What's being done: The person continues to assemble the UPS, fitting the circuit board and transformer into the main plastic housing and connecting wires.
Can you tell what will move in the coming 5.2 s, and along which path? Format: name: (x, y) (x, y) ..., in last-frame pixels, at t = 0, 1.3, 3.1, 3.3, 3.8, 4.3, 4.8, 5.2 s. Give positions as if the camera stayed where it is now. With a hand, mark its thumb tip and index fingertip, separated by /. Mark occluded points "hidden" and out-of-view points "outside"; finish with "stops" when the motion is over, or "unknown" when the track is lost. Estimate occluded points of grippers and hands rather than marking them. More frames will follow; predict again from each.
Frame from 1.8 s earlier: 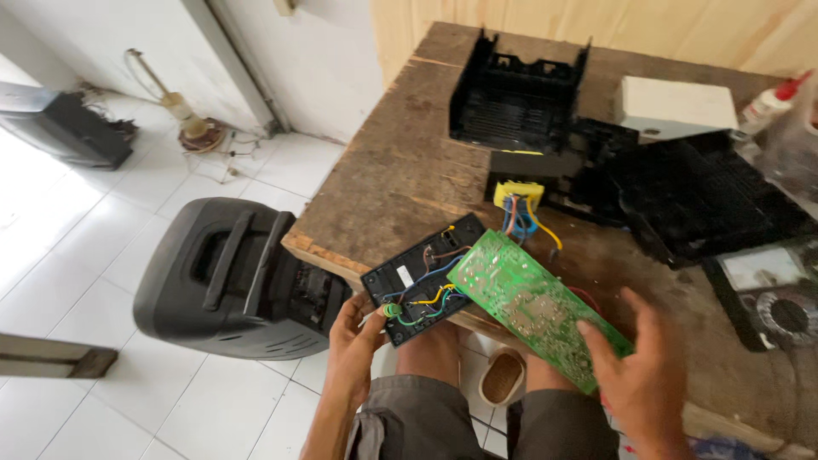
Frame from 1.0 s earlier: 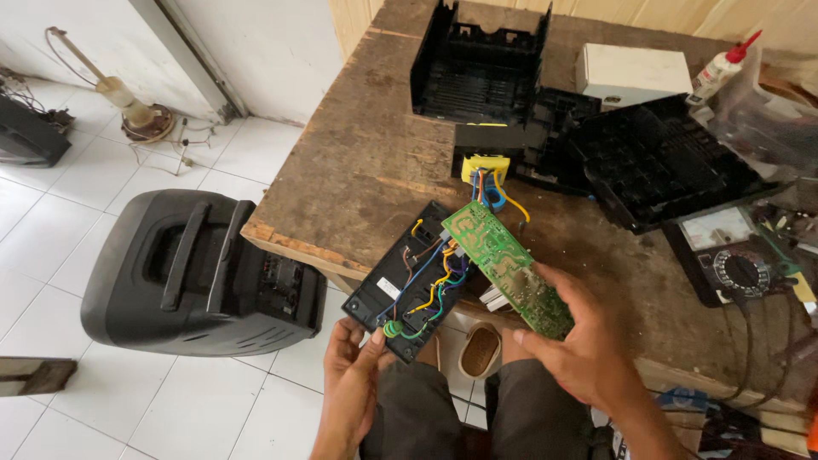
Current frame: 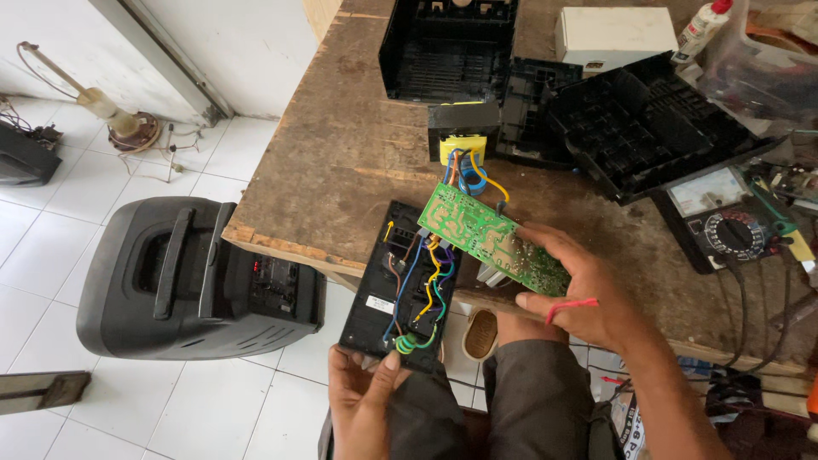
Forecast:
green and yellow circuit board: (495, 240) (440, 229) (435, 249) (447, 233) (448, 219) (451, 214) (453, 223) (455, 224)
black rear panel with wires: (403, 286) (342, 236) stops
black ribbed plastic housing half: (649, 128) (661, 120) (489, 357) (494, 368) (474, 352) (461, 339) stops
left hand: (395, 367)/(370, 349) (322, 299)/(308, 308) (424, 286)/(411, 281) (434, 287)/(430, 275) (407, 375)/(382, 345) (393, 349)/(369, 314) stops
right hand: (525, 307)/(519, 236) (654, 169)/(654, 169) (500, 439)/(528, 395) (504, 439)/(519, 400) (477, 436)/(491, 384) (471, 254)/(476, 194) (453, 237)/(445, 189) (465, 284)/(460, 186)

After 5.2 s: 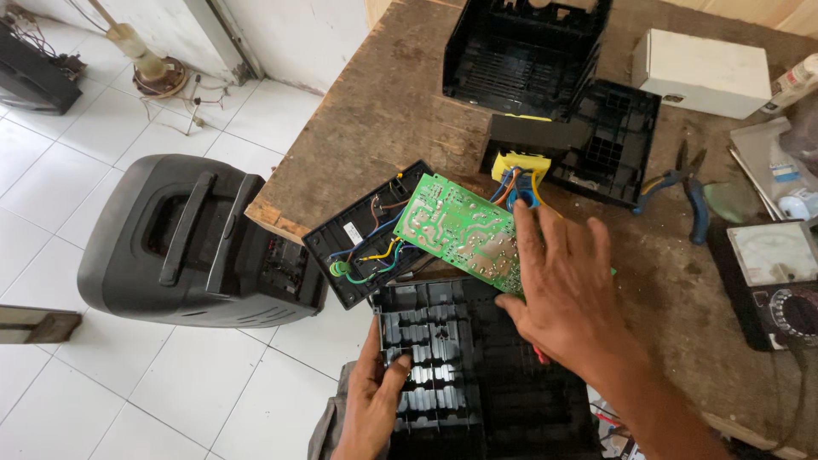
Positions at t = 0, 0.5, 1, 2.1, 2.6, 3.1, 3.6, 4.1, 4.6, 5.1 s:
green and yellow circuit board: (496, 245) (500, 249) (508, 239) (536, 235) (523, 244) (537, 252) (551, 251) (541, 235) (545, 231) (530, 230)
black rear panel with wires: (368, 236) (368, 236) (368, 236) (384, 251) (375, 261) (379, 287) (391, 278) (391, 251) (412, 250) (407, 251)
black ribbed plastic housing half: (483, 371) (480, 373) (482, 369) (516, 388) (522, 362) (524, 366) (532, 368) (546, 366) (547, 380) (523, 365)
left hand: (404, 365)/(382, 323) (404, 356)/(400, 299) (412, 350)/(404, 294) (448, 385)/(449, 318) (459, 332)/(452, 279) (465, 332)/(458, 292) (473, 333)/(458, 295) (471, 344)/(456, 312) (489, 426)/(466, 379) (446, 381)/(450, 362)
right hand: (498, 314)/(518, 211) (506, 310)/(502, 220) (523, 300)/(507, 202) (546, 241)/(530, 246) (559, 259)/(524, 233) (572, 262)/(541, 244) (599, 261)/(567, 238) (583, 248)/(558, 228) (582, 246)/(553, 229) (574, 248)/(549, 226)

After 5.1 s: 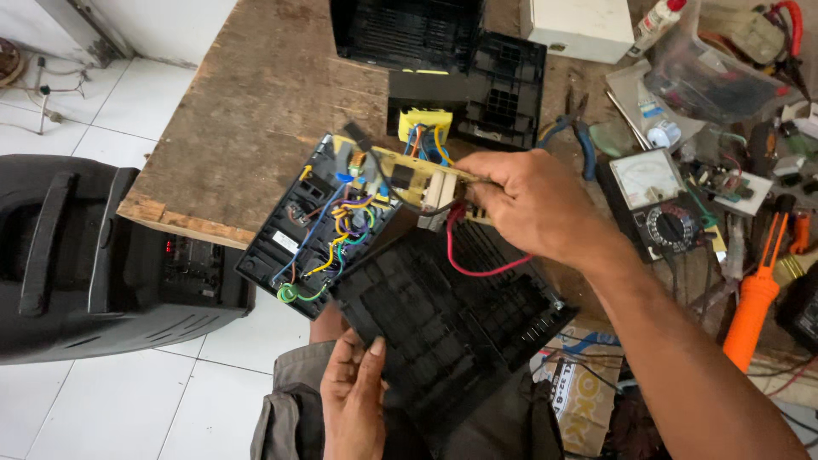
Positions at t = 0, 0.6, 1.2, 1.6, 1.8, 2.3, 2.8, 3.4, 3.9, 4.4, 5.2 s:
green and yellow circuit board: (438, 187) (432, 194) (423, 216) (425, 218) (430, 213) (446, 194) (444, 191) (434, 176) (434, 174) (408, 159) (404, 173)
black rear panel with wires: (317, 227) (319, 237) (298, 265) (295, 277) (297, 272) (309, 251) (313, 244) (314, 219) (313, 217) (297, 210) (247, 209)
black ribbed plastic housing half: (450, 319) (447, 324) (479, 333) (479, 330) (473, 326) (485, 320) (479, 320) (502, 332) (509, 337) (501, 329) (457, 292)
left hand: (379, 351)/(380, 332) (407, 376)/(391, 365) (394, 324)/(397, 302) (392, 324)/(397, 305) (376, 351)/(372, 305) (410, 356)/(399, 321) (392, 323)/(393, 324) (463, 410)/(435, 383) (432, 365)/(443, 365) (494, 453)/(456, 376) (441, 361)/(416, 325)
right hand: (477, 196)/(452, 179) (469, 204)/(445, 189) (459, 223)/(428, 208) (456, 224)/(427, 214) (462, 219)/(432, 209) (484, 203)/(463, 193) (481, 200)/(453, 188) (471, 186)/(450, 175) (469, 189)/(448, 177) (444, 174)/(424, 162) (445, 192)/(418, 166)

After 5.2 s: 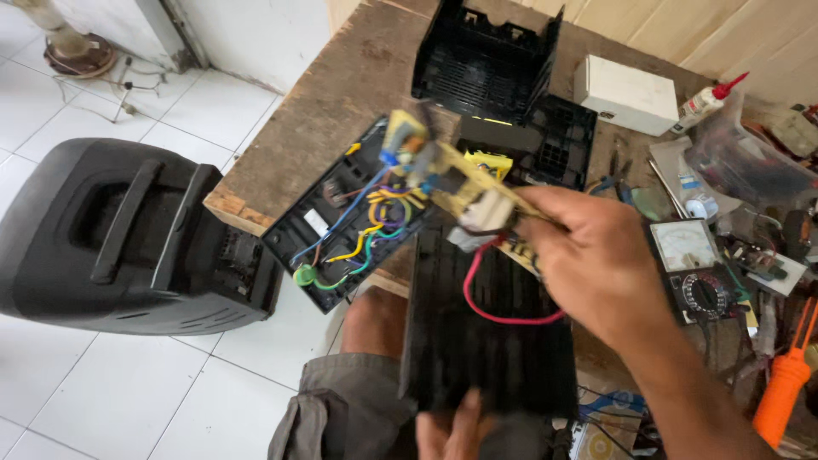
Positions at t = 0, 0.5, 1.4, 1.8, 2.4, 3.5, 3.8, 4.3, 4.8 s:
green and yellow circuit board: (486, 207) (537, 256) (480, 309) (561, 292) (559, 296) (505, 300) (504, 293) (510, 288) (535, 323)
black rear panel with wires: (345, 217) (402, 235) (374, 295) (410, 247) (421, 239) (532, 168) (527, 164) (483, 169) (502, 213)
black ribbed plastic housing half: (492, 326) (517, 325) (558, 282) (544, 302) (590, 288) stops
left hand: (478, 387)/(453, 351) (462, 397)/(478, 362) (536, 391)/(528, 385) (533, 394)/(529, 359) (397, 283)/(391, 270) (562, 202)/(523, 183) (580, 185)/(527, 177) (513, 144)/(475, 155) (585, 199)/(529, 199)
right hand: (521, 229)/(499, 203) (567, 280)/(558, 253) (518, 341)/(514, 340) (583, 319)/(567, 301) (584, 321)/(574, 296) (529, 339)/(531, 312) (527, 334)/(531, 309) (526, 332)/(532, 317) (578, 372)/(568, 329)

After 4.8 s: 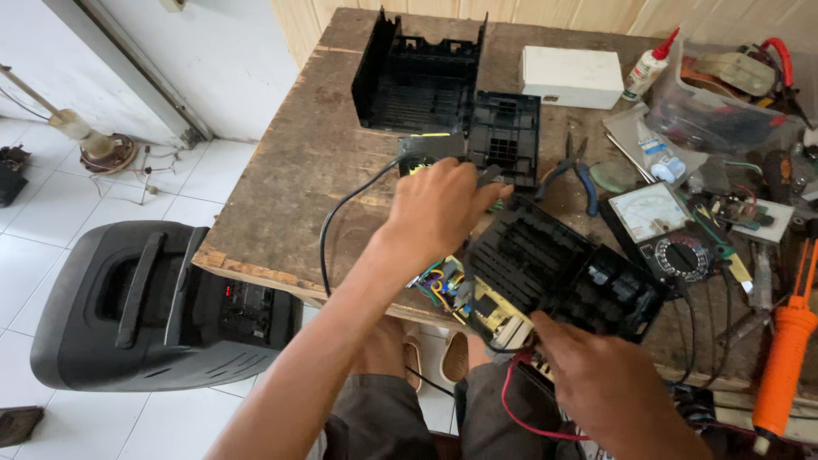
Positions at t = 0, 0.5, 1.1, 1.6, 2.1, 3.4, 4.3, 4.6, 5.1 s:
green and yellow circuit board: (501, 322) (509, 318) (509, 318) (519, 315) (526, 311) (525, 287) (532, 282) (536, 278) (557, 291)
black rear panel with wires: (441, 224) (437, 245) (434, 243) (425, 209) (400, 262) (409, 239) (406, 251) (408, 250) (420, 245)
left hand: (510, 195)/(466, 205) (511, 194)/(466, 226) (479, 232)/(435, 236) (426, 264)/(404, 253) (391, 313)/(341, 287) (395, 297)/(370, 273) (415, 313)/(382, 284) (417, 314)/(378, 285) (430, 315)/(379, 281)
right hand: (550, 364)/(533, 322) (548, 353)/(539, 329) (551, 351)/(538, 329) (555, 345)/(546, 325) (559, 347)/(552, 316) (553, 319)/(554, 304) (560, 318)/(559, 297) (569, 307)/(558, 288) (568, 310)/(552, 290)

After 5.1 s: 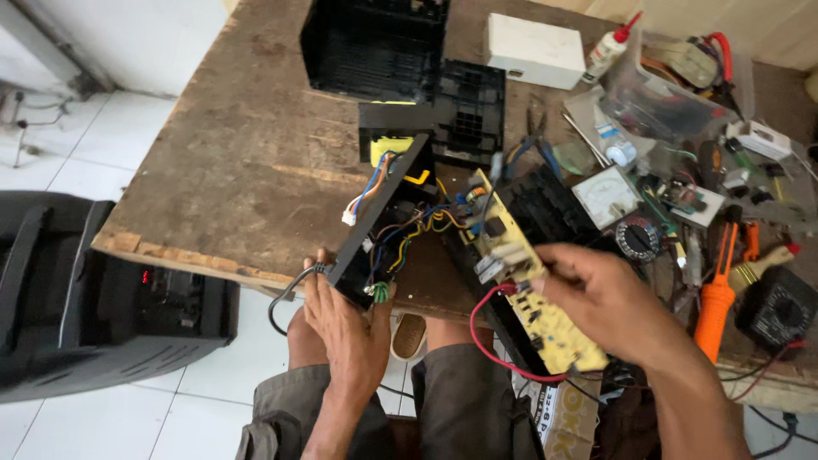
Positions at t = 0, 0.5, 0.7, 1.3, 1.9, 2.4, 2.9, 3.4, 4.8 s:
green and yellow circuit board: (524, 271) (524, 277) (524, 264) (516, 259) (456, 289) (449, 287) (473, 291) (495, 285) (516, 261)
black ribbed plastic housing half: (552, 245) (552, 245) (552, 245) (552, 245) (552, 245) (571, 280) (549, 278) (553, 273) (573, 278)
left hand: (390, 298)/(332, 263) (379, 304)/(343, 268) (382, 308)/(341, 267) (516, 429)/(477, 323) (463, 389)/(432, 319) (432, 390)/(417, 321) (479, 401)/(449, 336) (523, 394)/(506, 339) (374, 304)/(350, 273)
right hand: (535, 290)/(518, 270) (556, 376)/(552, 343) (581, 357)/(573, 326) (553, 372)/(552, 333) (600, 386)/(614, 375) (533, 365)/(530, 364) (512, 368)/(509, 365) (506, 374)/(510, 358) (549, 346)/(557, 322)

